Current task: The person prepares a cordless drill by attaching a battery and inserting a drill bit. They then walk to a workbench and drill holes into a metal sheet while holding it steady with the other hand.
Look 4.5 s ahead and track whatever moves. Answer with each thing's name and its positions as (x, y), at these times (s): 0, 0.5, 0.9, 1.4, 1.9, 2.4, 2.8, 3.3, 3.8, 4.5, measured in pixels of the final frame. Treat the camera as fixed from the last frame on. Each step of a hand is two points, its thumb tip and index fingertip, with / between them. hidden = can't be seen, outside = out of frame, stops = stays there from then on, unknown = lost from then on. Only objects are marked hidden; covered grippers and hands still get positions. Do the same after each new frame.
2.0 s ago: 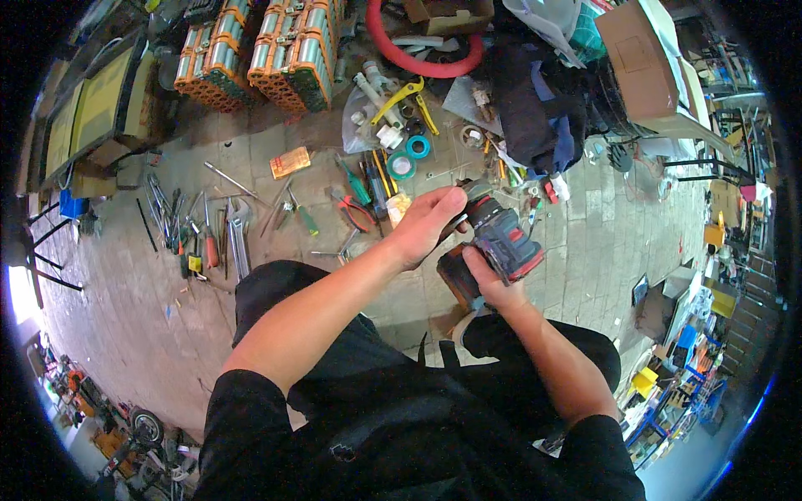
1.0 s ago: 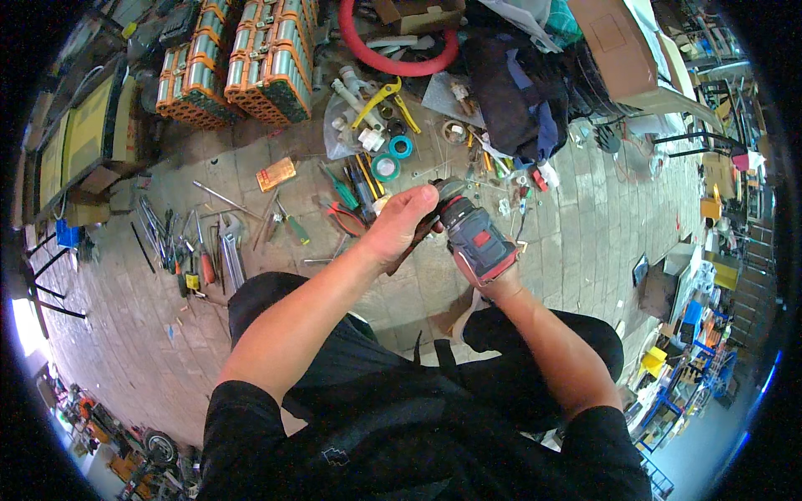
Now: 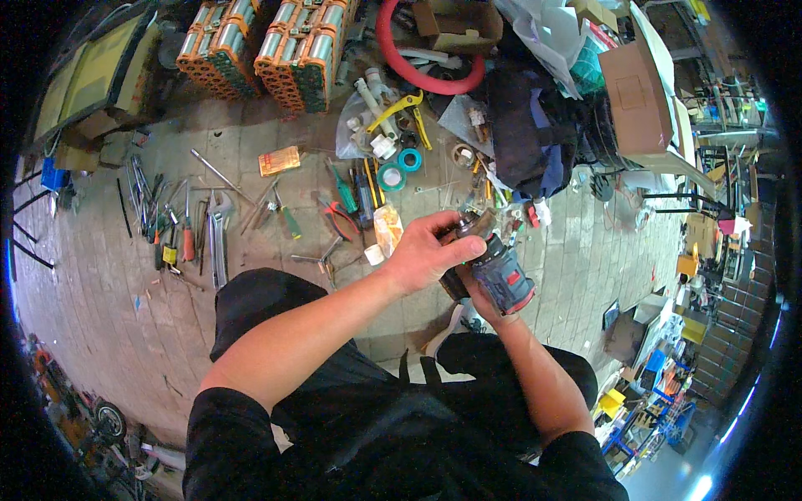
left hand: (483, 248)/(477, 233) (483, 245)/(478, 232) (483, 246)/(478, 231) (482, 248)/(475, 231) (484, 251)/(476, 228) (481, 246)/(474, 222) (484, 245)/(478, 218) (482, 244)/(476, 218) (476, 238)/(470, 218) (472, 228)/(467, 222)
right hand: (458, 270)/(462, 248) (457, 268)/(456, 247) (454, 269)/(461, 243) (452, 270)/(457, 244) (455, 269)/(456, 243) (456, 270)/(459, 246) (454, 274)/(458, 251) (454, 272)/(458, 249) (454, 271)/(457, 263) (453, 269)/(456, 269)

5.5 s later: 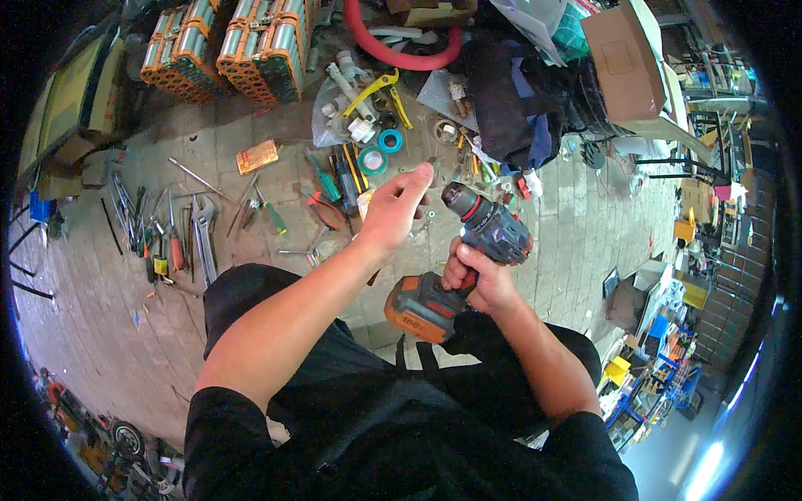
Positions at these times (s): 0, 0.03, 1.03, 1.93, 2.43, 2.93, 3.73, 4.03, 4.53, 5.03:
red pipe wrench: (375, 276) (375, 276) (423, 206) (419, 209) (419, 210) (418, 210) (417, 210) (416, 209) (415, 207) (396, 192)
left hand: (421, 168)/(433, 190) (421, 167)/(433, 190) (459, 229)/(455, 193) (450, 235)/(449, 197) (449, 236)/(447, 200) unknown
right hand: (461, 248)/(452, 250) (462, 247)/(453, 250) (462, 252)/(452, 259) (451, 258)/(450, 258) (450, 259)/(447, 261) (448, 258)/(449, 262) (447, 257)/(446, 259) (445, 257)/(442, 254) (444, 255)/(439, 250) (472, 244)/(461, 238)

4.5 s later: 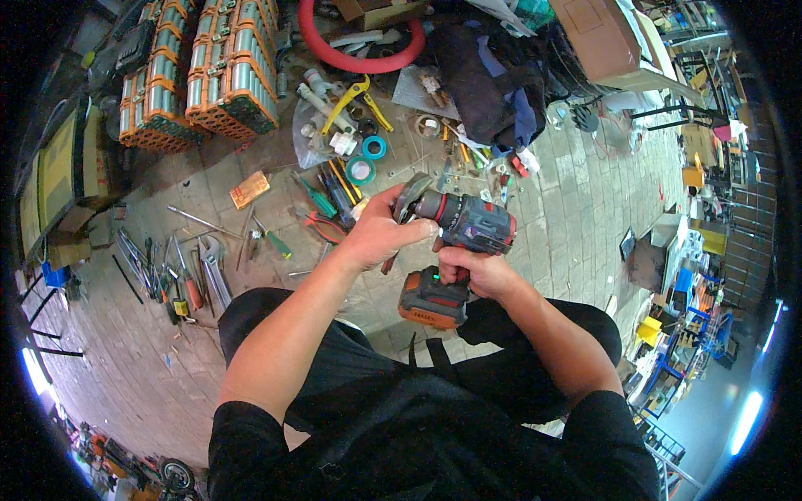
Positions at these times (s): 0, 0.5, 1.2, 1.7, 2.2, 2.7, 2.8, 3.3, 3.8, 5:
gray and red cordless drill with orange battery: (469, 232) (490, 224) (471, 220) (440, 231) (400, 222) (327, 260) (318, 267) (328, 252) (363, 229) (411, 267)
red pipe wrench: (403, 212) (384, 199) (315, 245) (326, 257) (326, 257) (326, 257) (326, 257) (326, 257) (326, 257) hidden
left hand: (431, 227)/(428, 198) (405, 181)/(407, 182) (364, 232)/(354, 215) (413, 186)/(418, 212) (402, 255)/(408, 216) (353, 270)/(343, 254) (341, 278)/(332, 261) (354, 261)/(344, 237) (370, 239)/(363, 220) (403, 236)/(394, 229)
right hand: (440, 254)/(436, 249) (465, 238)/(454, 234) (451, 243)/(458, 226) (432, 266)/(440, 234) (412, 226)/(403, 198) (343, 216)/(338, 210) (333, 221)/(328, 217) (354, 225)/(346, 216) (376, 250)/(361, 215) (370, 262)/(366, 262)

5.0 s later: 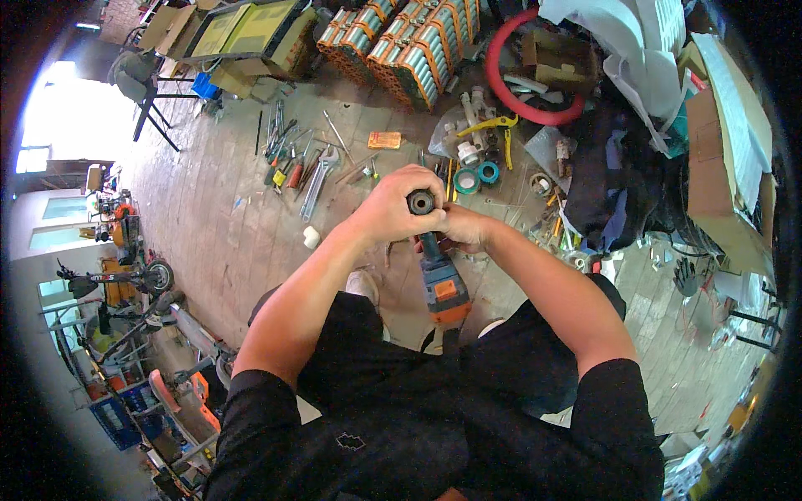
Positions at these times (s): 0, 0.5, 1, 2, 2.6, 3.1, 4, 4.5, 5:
gray and red cordless drill with orange battery: (432, 248) (402, 259) (384, 226) (389, 221) (397, 220) (397, 221) (359, 229) (413, 249) (419, 238)
left hand: (438, 215)/(434, 204) (401, 226)/(388, 219) (381, 203)/(365, 197) (377, 193)/(365, 193) (387, 201)/(376, 197) (387, 204)/(373, 200) (395, 232)/(385, 225) (445, 255)/(433, 245) (444, 251)/(431, 238)
right hand: (411, 225)/(411, 228) (377, 245)/(379, 245) (358, 221)/(357, 218) (352, 217)/(347, 213) (362, 219)/(355, 211) (360, 222)/(349, 210) (361, 262)/(360, 259) (380, 277)/(380, 262) (389, 276)/(392, 256)

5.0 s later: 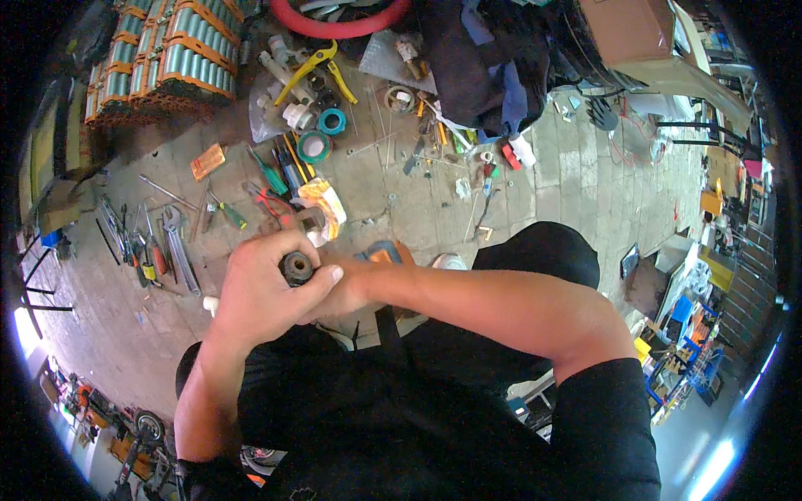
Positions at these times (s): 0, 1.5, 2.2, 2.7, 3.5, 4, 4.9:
gray and red cordless drill with orange battery: (298, 268) (308, 354) (316, 349) (336, 344) (323, 331) (306, 319) (295, 269)
orange and white plastic bag: (325, 207) (325, 207) (325, 207) (320, 198) (336, 200) (327, 199) (259, 239)
left hand: (333, 276)/(309, 269) (265, 338)/(274, 330) (303, 341)/(296, 335) (368, 357)/(338, 343) (359, 352)/(327, 332) (338, 339)/(311, 321) (222, 235)/(240, 236)
right hand: (300, 325)/(288, 296) (321, 349)/(281, 331) (342, 339)/(307, 328) (359, 219)/(337, 210) (373, 242)/(373, 225) (358, 243)/(357, 231) (309, 291)/(276, 240)

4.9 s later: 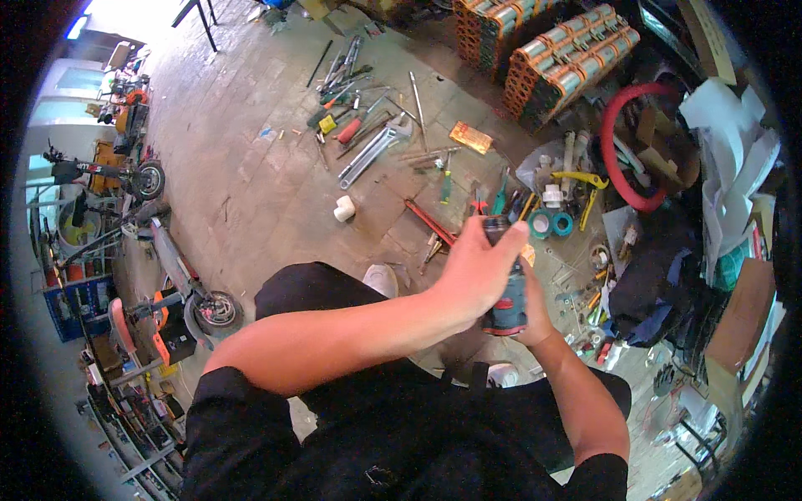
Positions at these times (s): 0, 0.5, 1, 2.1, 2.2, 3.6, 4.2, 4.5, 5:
gray and red cordless drill with orange battery: (506, 288) (528, 278) (527, 258) (539, 252) (539, 251) (521, 247) (523, 243) (523, 240) (498, 248)
left hand: (519, 225)/(506, 231) (523, 200)/(522, 219) (541, 187)/(523, 204) (561, 184)/(554, 211) (559, 183)/(552, 210) (557, 197)/(550, 200) (555, 175)/(559, 207) (549, 171)/(557, 203) (522, 182)/(525, 209)
right hand: (483, 305)/(498, 254) (525, 254)/(512, 246) (541, 232)/(520, 227) (512, 253)/(546, 212) (510, 254)/(546, 211) (539, 247)/(563, 206) (533, 248)/(557, 208) (530, 251)/(553, 212) (482, 270)/(519, 213)

